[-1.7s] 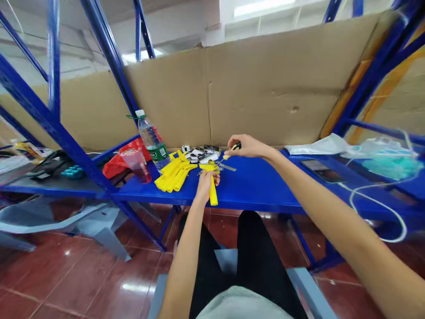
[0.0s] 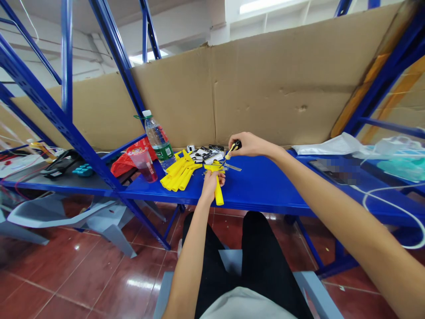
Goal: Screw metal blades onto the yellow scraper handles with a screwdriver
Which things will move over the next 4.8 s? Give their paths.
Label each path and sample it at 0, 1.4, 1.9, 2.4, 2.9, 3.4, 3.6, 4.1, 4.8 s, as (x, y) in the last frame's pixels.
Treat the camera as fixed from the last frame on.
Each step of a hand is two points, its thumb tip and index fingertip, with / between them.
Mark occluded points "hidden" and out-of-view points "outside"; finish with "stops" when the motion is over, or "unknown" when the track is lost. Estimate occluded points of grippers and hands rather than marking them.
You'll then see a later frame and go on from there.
yellow and black screwdriver: (232, 150) (225, 149) (224, 149) (221, 149) stops
right hand: (229, 155)/(231, 151) (223, 152)/(225, 149) (222, 153)/(224, 149) (218, 152)/(222, 147) (218, 149)/(220, 149) (218, 147)/(218, 142) (218, 148)/(217, 145) (215, 147)/(214, 144) (215, 148)/(218, 147)

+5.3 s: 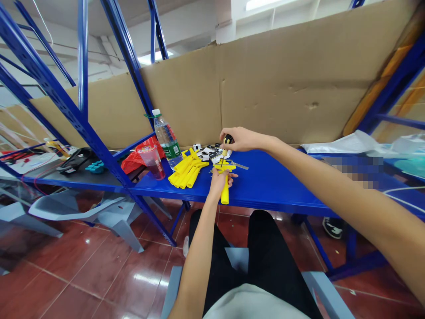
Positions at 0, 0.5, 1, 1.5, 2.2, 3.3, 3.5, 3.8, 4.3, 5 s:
yellow and black screwdriver: (226, 147) (228, 148) (239, 142) (257, 152) (258, 152) (258, 151) (256, 152) (261, 147) (271, 145) (270, 146)
yellow scraper with blade: (225, 183) (225, 182) (225, 182) (223, 180) (223, 166) (196, 152) (194, 155) hidden hidden hidden
left hand: (232, 168)/(225, 166) (234, 167)/(229, 166) (231, 166)/(225, 165) (227, 165)/(224, 167) (225, 168)/(231, 160) (199, 153)/(199, 150) (197, 156)/(196, 153) (197, 155)/(193, 147) (220, 159)/(213, 169) (219, 165)/(210, 174)
right hand: (222, 147)/(222, 143) (224, 148)/(223, 144) (238, 140)/(239, 141) (257, 149)/(262, 150) (260, 150)/(263, 150) (255, 150)/(259, 149) (255, 152)/(257, 151) (261, 147)/(262, 146) (259, 144)/(267, 148) (259, 143)/(266, 151)

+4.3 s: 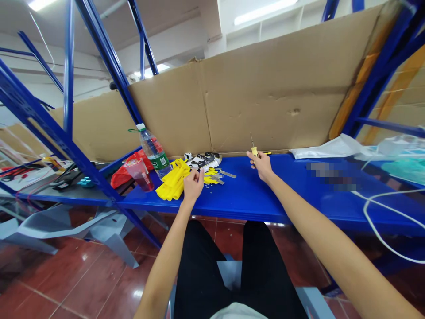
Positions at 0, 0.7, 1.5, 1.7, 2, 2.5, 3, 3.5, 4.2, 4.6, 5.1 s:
yellow and black screwdriver: (255, 153) (255, 154) (255, 154) (246, 157) (245, 163) (245, 163) hidden hidden (241, 163) (241, 163) hidden
yellow scraper handle: hidden hidden hidden hidden hidden (163, 186) (212, 150) (244, 152) (249, 157) (248, 158) (244, 163)
left hand: (203, 170)/(197, 180) (204, 176)/(195, 185) (204, 175)/(195, 185) (196, 172)/(192, 181) (176, 175)/(172, 172) (176, 170)/(176, 169) (210, 163)/(209, 161) (221, 167)/(223, 165) (223, 183)/(222, 180) (219, 178)/(222, 178) (216, 153)/(218, 153)
right hand: (244, 152)/(251, 156) (244, 152)/(251, 159) (246, 154)/(251, 158) (246, 161)/(247, 159) (246, 165)/(246, 164) (244, 166)/(246, 162) (233, 156)/(233, 156) (238, 151)/(243, 151) (240, 152)/(243, 153) (239, 154)/(242, 154) (236, 153)/(240, 157)

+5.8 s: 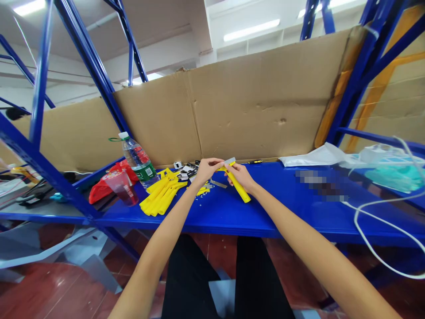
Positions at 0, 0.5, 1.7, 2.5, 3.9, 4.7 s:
yellow clamp plate: hidden hidden (210, 149) (224, 169) stops
left hand: (225, 163)/(225, 163) (209, 161)/(213, 161) (210, 153)/(204, 151) (223, 168)/(218, 172) (226, 173)/(225, 167) (221, 168)/(221, 168)
right hand: (223, 163)/(225, 169) (230, 157)/(232, 169) (231, 157)/(234, 167) (223, 171)/(226, 175) (221, 168)/(227, 176) (220, 172)/(225, 174)

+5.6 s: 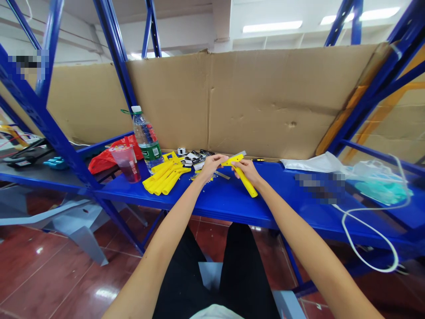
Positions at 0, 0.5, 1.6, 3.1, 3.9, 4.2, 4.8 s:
metal blade: (238, 153) (236, 154) (237, 154) (237, 152) (237, 152) (242, 148) (225, 161)
yellow clamp plate: (234, 159) (234, 159) (234, 159) (236, 156) (237, 156) (242, 151) (226, 165)
left hand: (229, 157)/(229, 159) (228, 157)/(229, 155) (227, 157)/(231, 157) (226, 153)/(226, 155) (226, 154)/(226, 157) (209, 168)/(208, 169) (206, 188)/(204, 191)
right hand: (230, 162)/(233, 168) (231, 162)/(234, 167) (231, 163)/(233, 167) (234, 159)/(236, 164) (235, 160)/(237, 164) (239, 154)/(240, 159) (223, 168)/(227, 171)

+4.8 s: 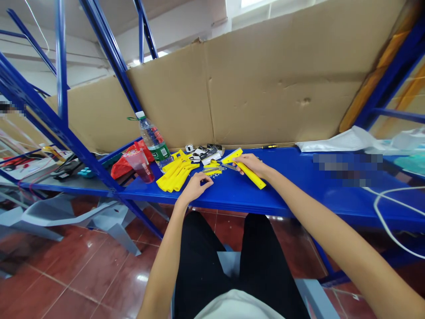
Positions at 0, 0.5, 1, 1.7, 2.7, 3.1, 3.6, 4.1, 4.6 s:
metal blade: (231, 153) hidden hidden (241, 142) (237, 145) (235, 145) hidden hidden hidden
yellow clamp plate: (232, 157) (229, 162) (231, 163) (241, 145) (237, 149) (236, 150) (239, 152) (236, 155) (239, 147)
left hand: (215, 182)/(214, 185) (221, 165)/(222, 167) (225, 171)/(229, 168) (201, 170)/(202, 169) (202, 178)/(202, 179) (201, 174)/(201, 176) (241, 151)/(239, 152) (238, 155)/(236, 151) (230, 139)/(228, 139)
right hand: (229, 160)/(235, 163) (227, 165)/(231, 170) (229, 164)/(231, 168) (239, 148)/(240, 150) (237, 152)/(237, 154) (232, 153)/(237, 155) (231, 156)/(236, 161) (230, 159)/(234, 164) (235, 149)/(238, 154)

